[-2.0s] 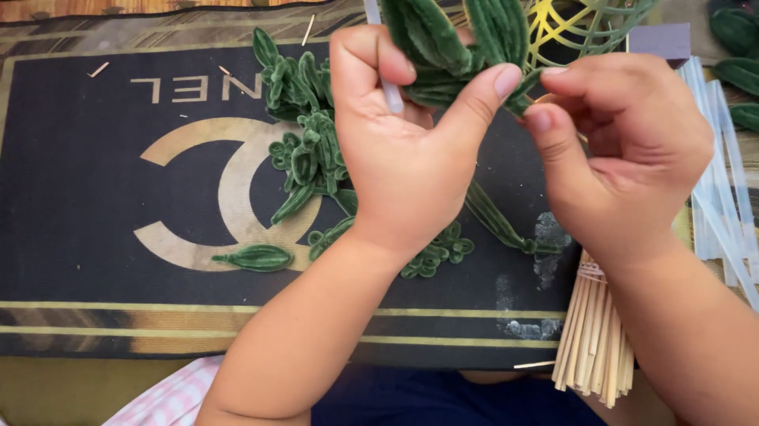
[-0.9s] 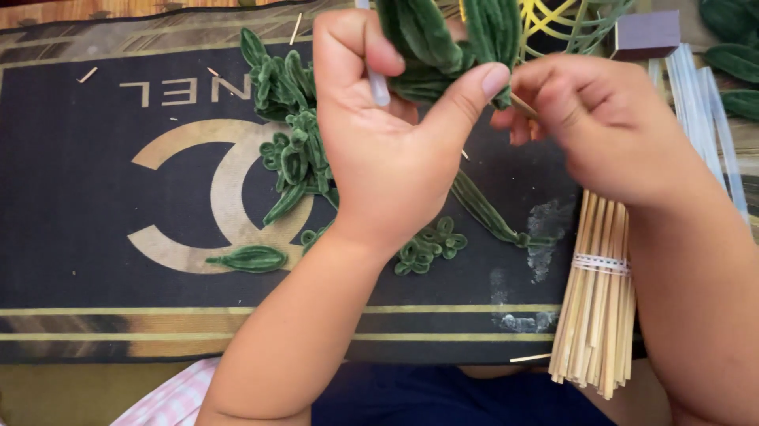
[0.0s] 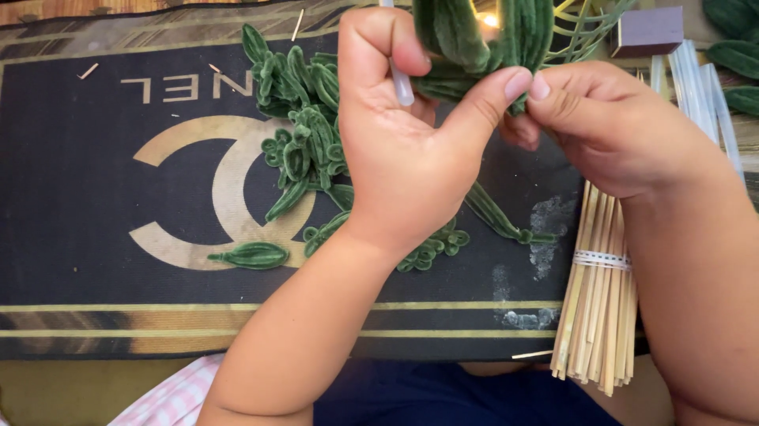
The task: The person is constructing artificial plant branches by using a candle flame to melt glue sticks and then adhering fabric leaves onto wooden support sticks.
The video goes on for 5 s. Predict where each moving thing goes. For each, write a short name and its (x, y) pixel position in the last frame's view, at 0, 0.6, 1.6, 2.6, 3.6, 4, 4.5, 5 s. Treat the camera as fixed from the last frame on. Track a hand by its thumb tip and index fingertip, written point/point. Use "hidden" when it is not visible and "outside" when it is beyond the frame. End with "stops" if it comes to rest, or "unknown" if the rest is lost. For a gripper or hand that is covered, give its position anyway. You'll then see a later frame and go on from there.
translucent glue stick: (397, 69) (396, 69) (384, 66) (380, 61) (385, 65) (396, 73) (379, 60) (292, 30)
wooden stick with green leaves: (519, 104) (516, 98) (498, 88) (499, 84) (505, 81) (516, 81) (501, 68) (521, 41)
left hand: (518, 72)/(416, 68) (513, 71)/(408, 67) (496, 61)/(397, 61) (495, 55)/(398, 55) (499, 60)/(400, 63) (508, 66)/(409, 68) (493, 56)/(392, 53) (351, 1)/(297, 10)
right hand: (533, 90)/(526, 140) (526, 85)/(521, 113) (490, 102)/(509, 64) (500, 82)/(506, 75) (492, 88)/(499, 75) (501, 84)/(517, 108) (484, 95)/(500, 56) (522, 62)/(510, 49)

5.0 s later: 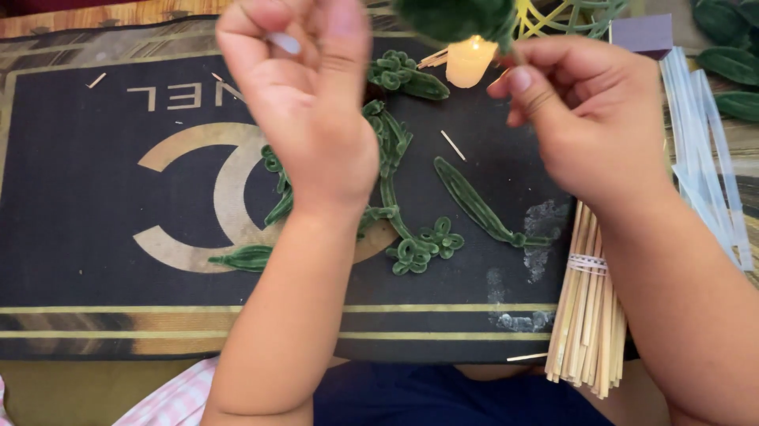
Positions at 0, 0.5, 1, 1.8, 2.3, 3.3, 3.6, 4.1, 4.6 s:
translucent glue stick: (285, 43) (435, 66) (428, 55) (418, 41) stops
wooden stick with green leaves: (510, 50) (573, 25) (556, 25) (551, 29) (548, 31) (546, 31) stops
left hand: (340, 15)/(289, 24) (399, 15)/(447, 29) (448, 28)/(461, 32) stops
right hand: (512, 69)/(500, 57) (563, 41)/(554, 6) (551, 45)/(542, 13) (550, 58)/(536, 19) (550, 67)/(532, 19) (548, 72)/(530, 18) stops

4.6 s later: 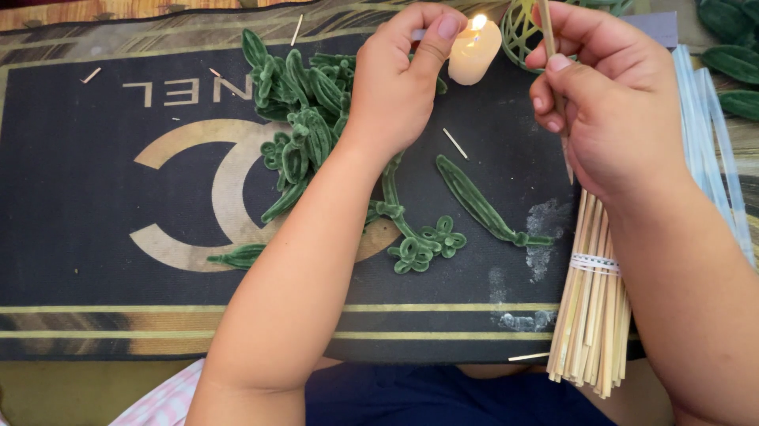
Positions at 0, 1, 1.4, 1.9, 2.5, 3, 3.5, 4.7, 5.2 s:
translucent glue stick: (422, 34) (437, 17) (461, 44) (467, 61) (472, 55) (463, 55) (377, 36) (363, 185) outside
wooden stick with green leaves: (547, 24) (550, 14) (539, 18) (519, 26) (527, 24) (519, 26) (576, 6) outside (511, 5)
left hand: (452, 18)/(465, 30) (423, 4)/(447, 11) (473, 50)/(477, 30) (486, 60)/(496, 41) (489, 58)/(494, 37) (476, 50)/(477, 48) (408, 20)/outside (354, 224)/(361, 234) (460, 63)/(480, 106)
right hand: (549, 65)/(530, 10) (551, 45)/(537, 8) (538, 61)/(527, 9) (524, 63)/(518, 35) (529, 60)/(537, 51) (526, 67)/(532, 56) (569, 35)/(587, 28) (563, 35)/(578, 19) (545, 53)/(540, 35)

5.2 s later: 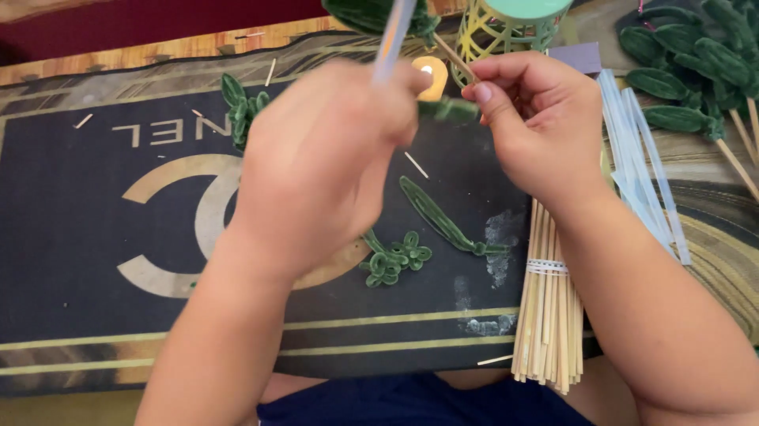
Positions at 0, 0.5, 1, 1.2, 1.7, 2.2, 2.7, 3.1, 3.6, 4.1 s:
translucent glue stick: (395, 33) (426, 51) (420, 60) (409, 54) (395, 51) (397, 49) (397, 42) (368, 90) (336, 62) (257, 43)
wooden stick with green leaves: (446, 50) (442, 84) (441, 97) (438, 97) (445, 97) (455, 102) (446, 117) (430, 141) (445, 129) (505, 39)
green fuzzy leaf sprig: (448, 110) (435, 94) (429, 99) (432, 98) (437, 97) (446, 100) (435, 111) (407, 134) (411, 116) (522, 33)
left hand: (378, 110)/(399, 141) (405, 80)/(413, 115) (399, 90)/(411, 123) (403, 82)/(411, 116) (389, 79)/(408, 104) (388, 86)/(422, 90) (407, 96)/(399, 99) (398, 121)/(381, 93) (399, 78)/(356, 53) (275, 30)/(296, 5)
right hand: (480, 87)/(474, 72) (467, 101)/(456, 88) (460, 106)/(448, 98) (461, 111)/(451, 101) (472, 108)/(460, 100) (441, 117)/(472, 106) (449, 123)/(469, 128) (439, 129)/(483, 156) (446, 127)/(474, 136) (510, 60)/(533, 69)

